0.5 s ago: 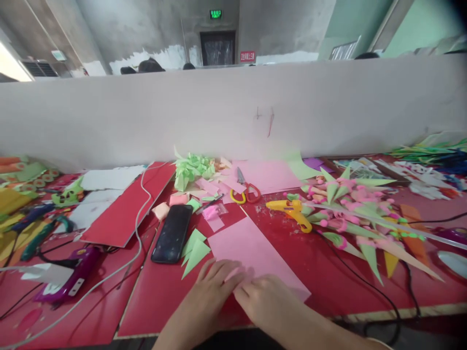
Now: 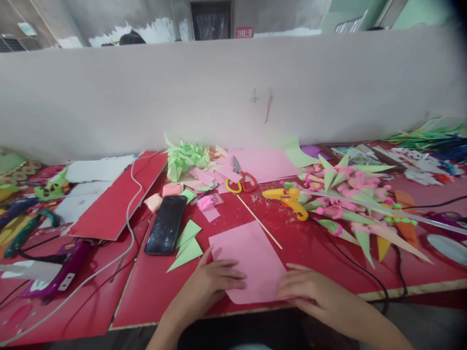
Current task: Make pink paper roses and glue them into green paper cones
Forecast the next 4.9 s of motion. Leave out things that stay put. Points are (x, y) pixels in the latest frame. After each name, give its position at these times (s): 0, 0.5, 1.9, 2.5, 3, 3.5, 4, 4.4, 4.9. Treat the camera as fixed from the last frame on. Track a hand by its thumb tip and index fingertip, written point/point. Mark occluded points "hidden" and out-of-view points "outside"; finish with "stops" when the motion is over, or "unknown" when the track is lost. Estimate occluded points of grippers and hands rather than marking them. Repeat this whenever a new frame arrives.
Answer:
pink paper sheet: (250, 261) (245, 253) stops
left hand: (231, 287)/(249, 289) (226, 270)/(225, 267) (268, 306)/(260, 259) unknown
right hand: (288, 304)/(271, 300) (254, 244)/(256, 247) (246, 229)/(251, 232) (245, 226)/(250, 230) (244, 226)/(249, 229) (242, 288)/(229, 274) (253, 306)/(243, 280) (284, 284)/(273, 271) (299, 263)/(293, 262)

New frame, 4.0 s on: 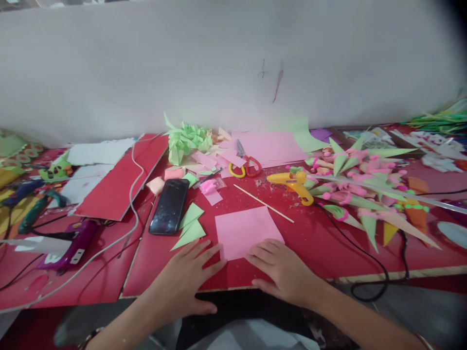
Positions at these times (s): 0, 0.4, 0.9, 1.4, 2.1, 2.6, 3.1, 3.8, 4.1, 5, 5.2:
pink paper sheet: (248, 231) (247, 231) (249, 232) (241, 224) (243, 224) (249, 246) (251, 228) (249, 239) (249, 248) (247, 240) (252, 241)
left hand: (210, 311)/(227, 263) (207, 306)/(226, 263) (210, 298)/(227, 263) (225, 260)/(231, 239) (246, 225)/(244, 235) (253, 237)/(237, 232) (211, 214)/(197, 192) (238, 202)/(239, 210) (243, 205)/(238, 219) (206, 217)/(201, 226) (200, 217)/(198, 227)
right hand: (253, 282)/(244, 259) (284, 263)/(274, 252) (300, 245)/(294, 244) (264, 235)/(256, 236) (243, 247)/(245, 224) (244, 249)/(241, 234) (280, 218)/(276, 227) (289, 212)/(283, 219) (283, 213)/(280, 221) (282, 219)/(279, 224) (286, 219)/(292, 236)

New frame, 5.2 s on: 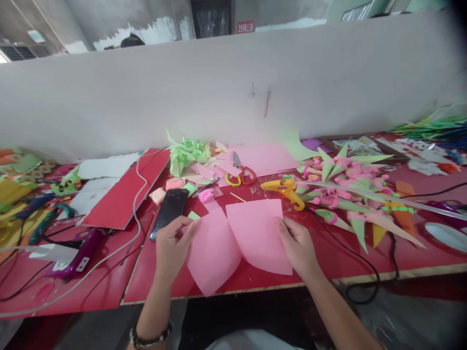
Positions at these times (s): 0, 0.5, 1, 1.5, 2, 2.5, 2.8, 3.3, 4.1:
pink paper sheet: (244, 243) (263, 225) (270, 230) (265, 246) (254, 247) (256, 247) (250, 246) (246, 247) (245, 245)
pink paper half sheet: hidden (216, 237) (215, 237) (186, 190) (233, 191) stops
left hand: (197, 222)/(196, 231) (192, 222)/(186, 210) (203, 232)/(204, 245) (178, 195)/(180, 202) (209, 196)/(204, 182) (239, 267)/(240, 232) (239, 267)/(240, 233) (245, 269)/(237, 230) (245, 272)/(236, 230)
right hand: (274, 222)/(282, 238) (283, 218)/(279, 227) (283, 224)/(283, 237) (277, 230)/(272, 225) (276, 240)/(259, 232) (279, 256)/(262, 260) (261, 253)/(262, 261) (238, 241)/(243, 242) (237, 235)/(241, 236)

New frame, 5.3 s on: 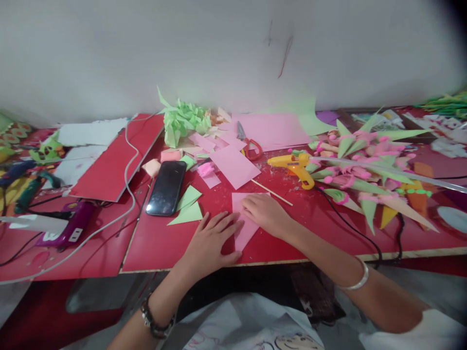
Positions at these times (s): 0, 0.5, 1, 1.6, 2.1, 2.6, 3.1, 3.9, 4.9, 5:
pink paper sheet: (246, 220) (249, 216) (248, 217) (252, 219) (263, 208) (253, 235) (249, 229) (245, 225) stops
right hand: (245, 209)/(245, 211) (259, 256)/(242, 251) (288, 217)/(271, 213) (270, 214)/(256, 204) (280, 231)/(283, 190) (275, 231)/(261, 223) (260, 242)/(253, 239) (254, 225)/(262, 231) (251, 254)/(235, 247) (251, 257)/(239, 246)

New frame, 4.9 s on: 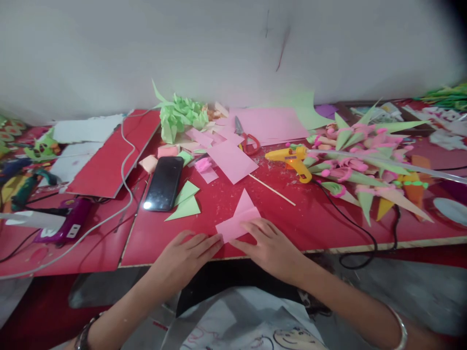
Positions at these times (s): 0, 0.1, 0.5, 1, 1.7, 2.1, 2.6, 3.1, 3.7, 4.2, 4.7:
pink paper sheet: (242, 219) (241, 219) (242, 219) (241, 221) (264, 217) (264, 220) (263, 222) (264, 222) (265, 223) (249, 223) (248, 218)
small pink paper strip: hidden hidden hidden hidden hidden hidden (274, 211) (279, 211) (329, 199) (249, 185) (208, 129)
left hand: (204, 256)/(222, 245) (205, 256)/(222, 246) (203, 255)/(223, 245) (206, 251)/(227, 243) (246, 223)/(246, 208) (249, 221)/(249, 203) (246, 221)/(249, 202) (247, 221)/(250, 203) (247, 220)/(249, 201) (243, 193)/(233, 205) (210, 141)/(206, 130)
right hand: (248, 247)/(233, 241) (249, 250)/(236, 240) (275, 236)/(263, 227) (250, 228)/(235, 213) (265, 197)/(256, 204) (266, 202)/(259, 202) (275, 204)/(267, 207) (282, 213)/(275, 211) (324, 204)/(314, 202) (264, 208)/(265, 185) (257, 225)/(253, 199)

